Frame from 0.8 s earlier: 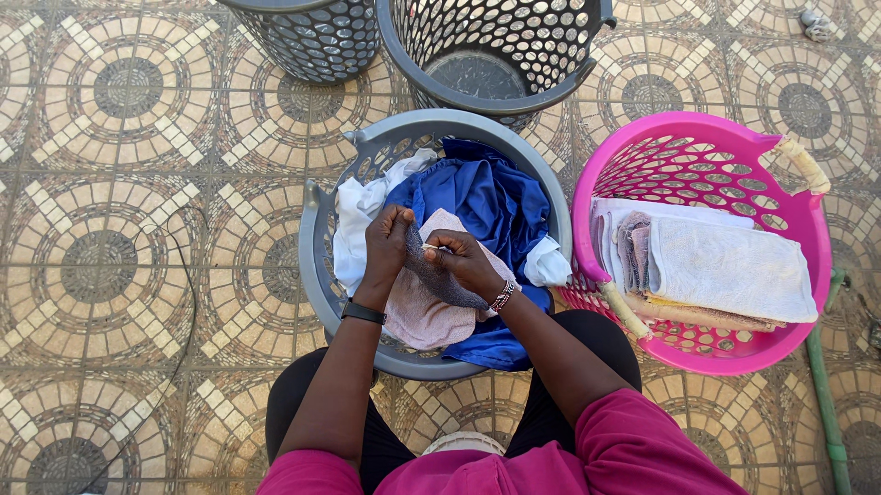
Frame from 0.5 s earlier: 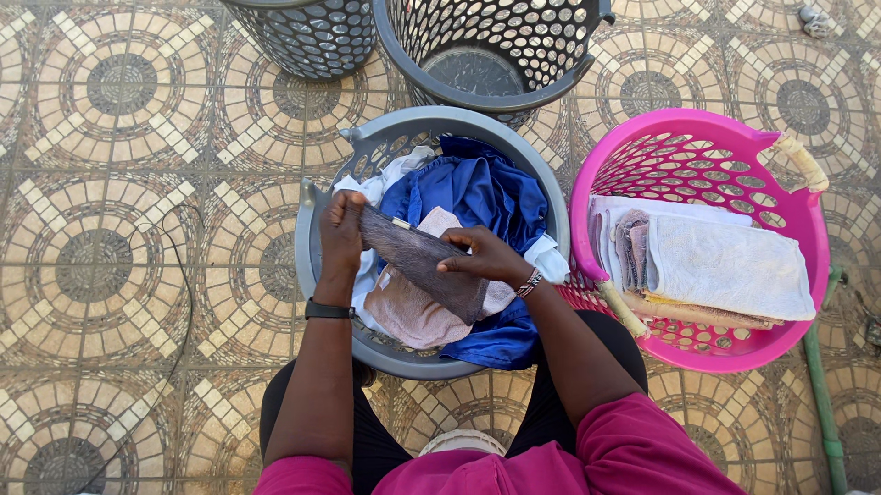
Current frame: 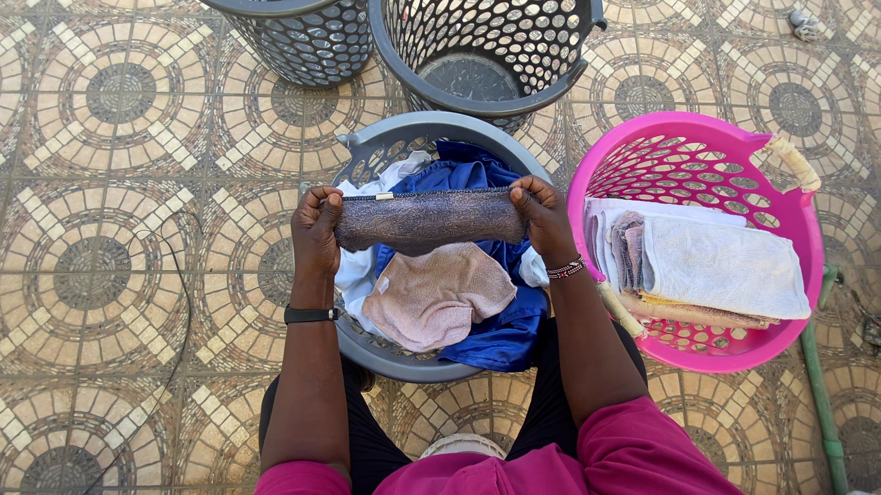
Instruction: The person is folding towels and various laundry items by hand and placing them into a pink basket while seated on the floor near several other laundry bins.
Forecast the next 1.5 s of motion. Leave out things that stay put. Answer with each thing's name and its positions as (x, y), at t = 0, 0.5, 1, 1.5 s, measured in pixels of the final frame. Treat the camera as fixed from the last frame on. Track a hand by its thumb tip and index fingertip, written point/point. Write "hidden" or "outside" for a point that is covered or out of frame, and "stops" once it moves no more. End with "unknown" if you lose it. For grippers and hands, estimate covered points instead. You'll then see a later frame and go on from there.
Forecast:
small grey-purple towel: (429, 220) (437, 208) (496, 254) (495, 240)
left hand: (334, 200)/(335, 201) (360, 205)/(359, 196) (520, 346)/(521, 343) (465, 250)/(466, 251)
right hand: (512, 196)/(512, 196) (554, 181)/(555, 184) (533, 212)/(516, 222) (541, 202)/(510, 208)

